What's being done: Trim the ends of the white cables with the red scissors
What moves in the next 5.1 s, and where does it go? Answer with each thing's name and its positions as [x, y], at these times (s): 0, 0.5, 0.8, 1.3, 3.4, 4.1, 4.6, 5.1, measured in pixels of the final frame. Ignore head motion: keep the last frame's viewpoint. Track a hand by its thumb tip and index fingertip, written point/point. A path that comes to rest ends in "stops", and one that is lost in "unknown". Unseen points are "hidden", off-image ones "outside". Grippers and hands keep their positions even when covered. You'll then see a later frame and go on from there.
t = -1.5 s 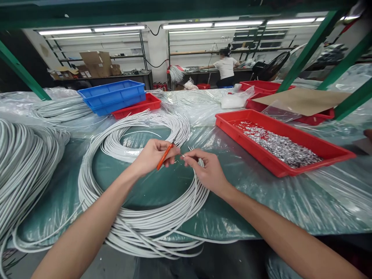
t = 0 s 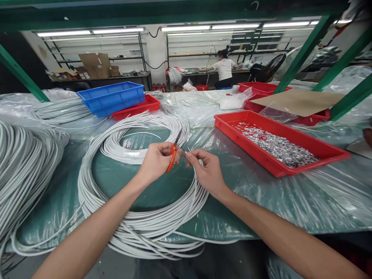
red scissors: [172, 157] [173, 158] [174, 158] [171, 156] hidden [170, 153] [169, 149] [167, 150]
white cable: hidden hidden hidden hidden hidden hidden [200, 189] [192, 189]
right hand: [188, 152]/[188, 164] [187, 154]/[186, 164] [186, 154]/[188, 165] [189, 150]/[184, 158] [221, 209]/[229, 221] [208, 171]/[216, 175] [193, 160]/[197, 157] [175, 150]/[177, 155]

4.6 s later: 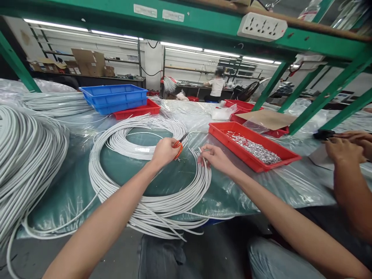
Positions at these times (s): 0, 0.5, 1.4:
left hand: [181, 147]/[176, 152] [189, 145]/[184, 148] [192, 143]/[184, 146]
right hand: [200, 155]/[202, 153] [188, 145]/[187, 151] [194, 144]/[189, 150]

